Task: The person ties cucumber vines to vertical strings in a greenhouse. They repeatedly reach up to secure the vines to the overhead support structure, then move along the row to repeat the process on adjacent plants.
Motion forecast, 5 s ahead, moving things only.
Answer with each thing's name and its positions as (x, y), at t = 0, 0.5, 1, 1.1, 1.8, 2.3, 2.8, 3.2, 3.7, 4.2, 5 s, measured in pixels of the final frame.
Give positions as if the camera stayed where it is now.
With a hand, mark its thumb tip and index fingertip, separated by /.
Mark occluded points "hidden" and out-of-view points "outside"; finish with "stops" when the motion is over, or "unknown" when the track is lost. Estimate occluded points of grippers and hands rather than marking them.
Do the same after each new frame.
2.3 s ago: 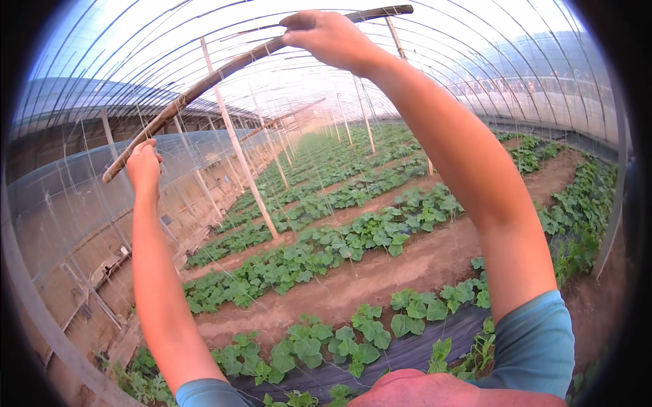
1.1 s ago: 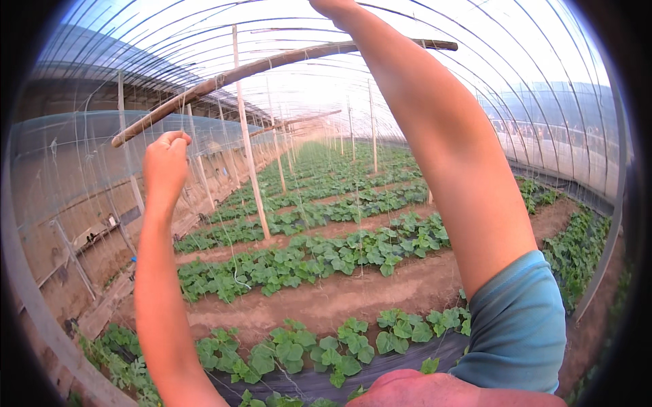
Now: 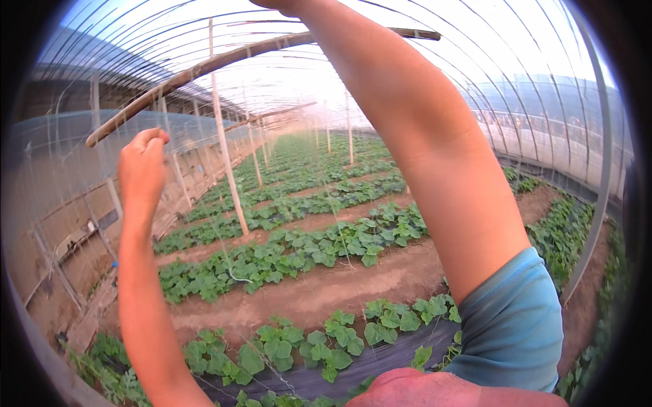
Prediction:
thin pale green string: (166, 144) (162, 138) (171, 151) (169, 156) (182, 149) (267, 362) outside outside (462, 383) (472, 366) (492, 345)
left hand: (156, 140)/(164, 137) (155, 133)/(160, 135) (169, 147)/(167, 150) (164, 154)/(164, 156) (178, 152)/(178, 152) unknown
right hand: outside (444, 5)/outside outside outside outside (427, 58)/(417, 42) (464, 299)/(463, 293) (473, 339)/(475, 341) (474, 371)/(462, 369) (485, 349)/(482, 351) (501, 338)/(500, 336)

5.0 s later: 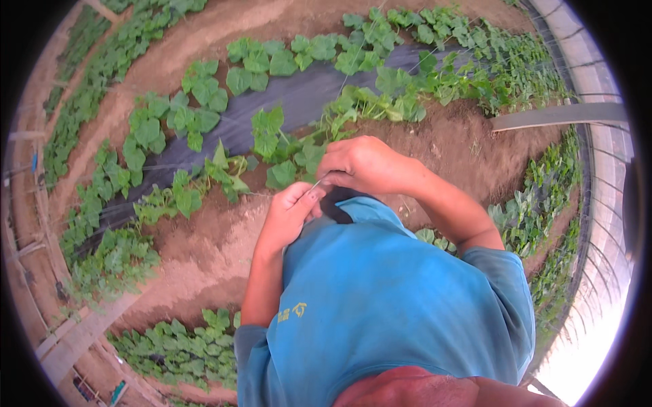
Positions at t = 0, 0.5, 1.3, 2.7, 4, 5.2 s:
thin pale green string: (318, 184) (336, 92) hidden hidden hidden hidden
left hand: (316, 194)/(321, 195) (298, 128)/(306, 122) (104, 178)/(114, 136) unknown
right hand: (333, 183)/(332, 176) (387, 69)/(393, 66) unknown

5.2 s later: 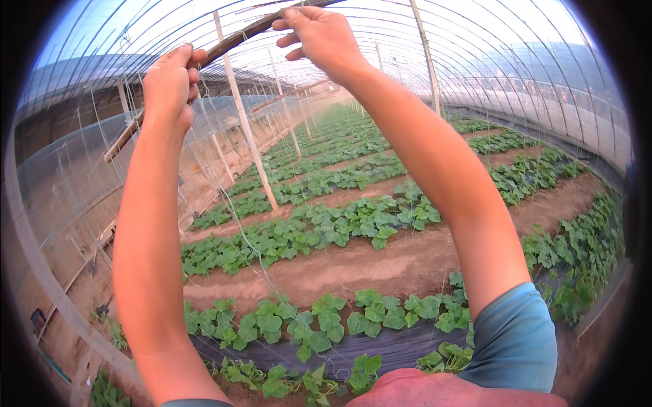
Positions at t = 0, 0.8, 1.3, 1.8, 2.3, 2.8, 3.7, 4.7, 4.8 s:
thin pale green string: (216, 178) (264, 174) (276, 192) (255, 198) (248, 199) (258, 183) (338, 212) (388, 231) (402, 237)
left hand: (188, 43)/(196, 42) (251, 5)/(259, 2) (221, 5)/(239, 4) (219, 11)/(229, 17) (218, 13)/(227, 23) (223, 32)/(230, 25) (340, 263)/(346, 260) (368, 300)/(377, 287) (373, 314)/(384, 301)
right hand: (282, 17)/(275, 21) outside outside (230, 8)/(219, 7) (225, 10)/(219, 15) (258, 9)/(254, 3) outside outside outside

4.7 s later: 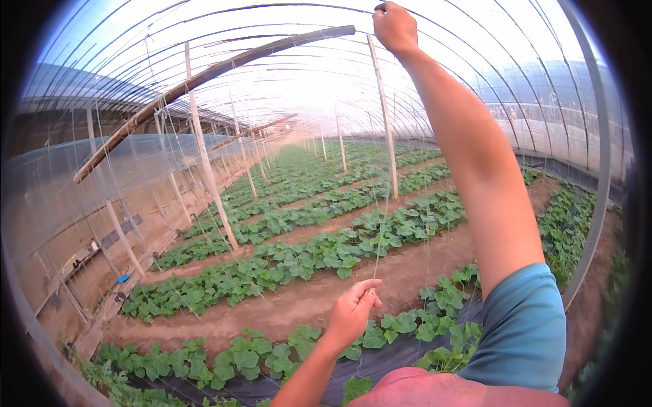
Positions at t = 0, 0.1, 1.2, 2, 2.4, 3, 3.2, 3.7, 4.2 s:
thin pale green string: (385, 219) (397, 223) (410, 372) (427, 390) (421, 403) (390, 391) (392, 390) (401, 384) (367, 406)
leafy cucumber vine: (357, 391) (357, 391) (357, 391) (357, 391) (357, 391) (375, 403) (376, 402) (378, 399) (376, 395)
left hand: (371, 289)/(376, 278) (378, 302)/(383, 291) outside outside outside outside outside outside (377, 406)/outside
right hand: (373, 11)/(373, 11) (396, 5)/(396, 10) (423, 298)/(421, 304) (414, 354)/(417, 357) (413, 368)/(412, 371) (402, 374)/(402, 376) (399, 374)/(399, 376) (403, 373)/(403, 375) (386, 401)/(386, 403)

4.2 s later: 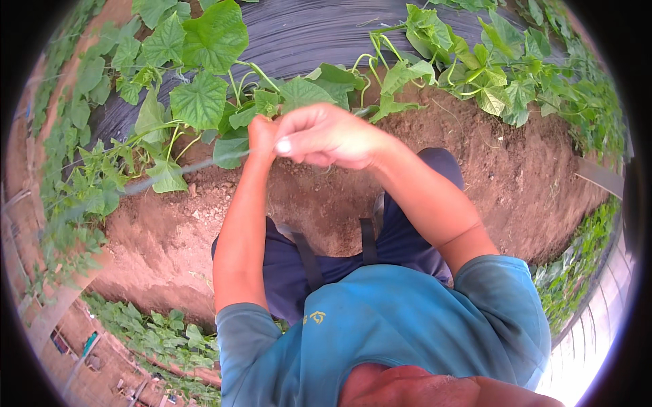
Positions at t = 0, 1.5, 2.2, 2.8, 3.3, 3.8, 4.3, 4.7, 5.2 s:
thin pale green string: (209, 163) (225, 76) (218, 75) (253, 64) (291, 45) (281, 49) (215, 66) (49, 161) (49, 161)
leafy cucumber vine: (267, 92) (269, 90) (261, 91) (254, 103) (250, 103) (252, 103) (252, 95) (222, 107) (222, 107)
left hand: (283, 116)/(281, 120) (280, 112)/(283, 108) (280, 118)/(282, 109) (280, 121)/(281, 111) (286, 118)/(286, 109) (290, 123)/(286, 114) (287, 132)/(280, 121) (262, 231)/(257, 217) (349, 330)/(345, 294)
right hand: (280, 141)/(281, 145) (300, 117)/(301, 106) (284, 119)/(285, 106) (285, 126)/(283, 113) (292, 102)/(289, 101) (292, 108)/(292, 110) (300, 123)/(301, 126) (388, 214)/(383, 210) (528, 319)/(522, 319)

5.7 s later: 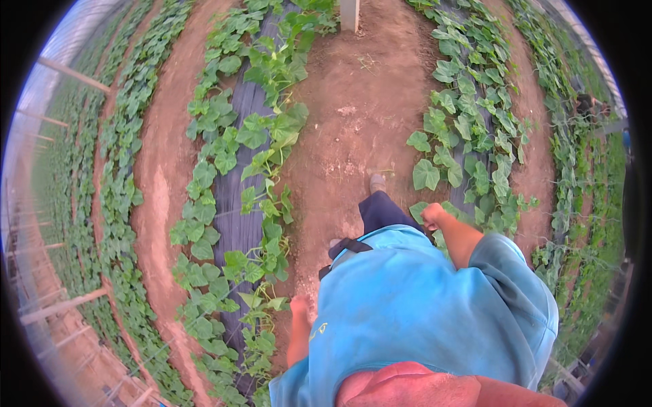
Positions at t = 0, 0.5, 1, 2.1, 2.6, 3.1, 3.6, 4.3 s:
left hand: (308, 293)/(307, 292) (331, 164)/(325, 162) (329, 135)/(328, 137) outside/(369, 3) outside outside outside outside
right hand: (419, 213)/(421, 215) (442, 142)/(440, 144) (448, 166)/(449, 167) (457, 25)/(456, 26) outside outside outside outside

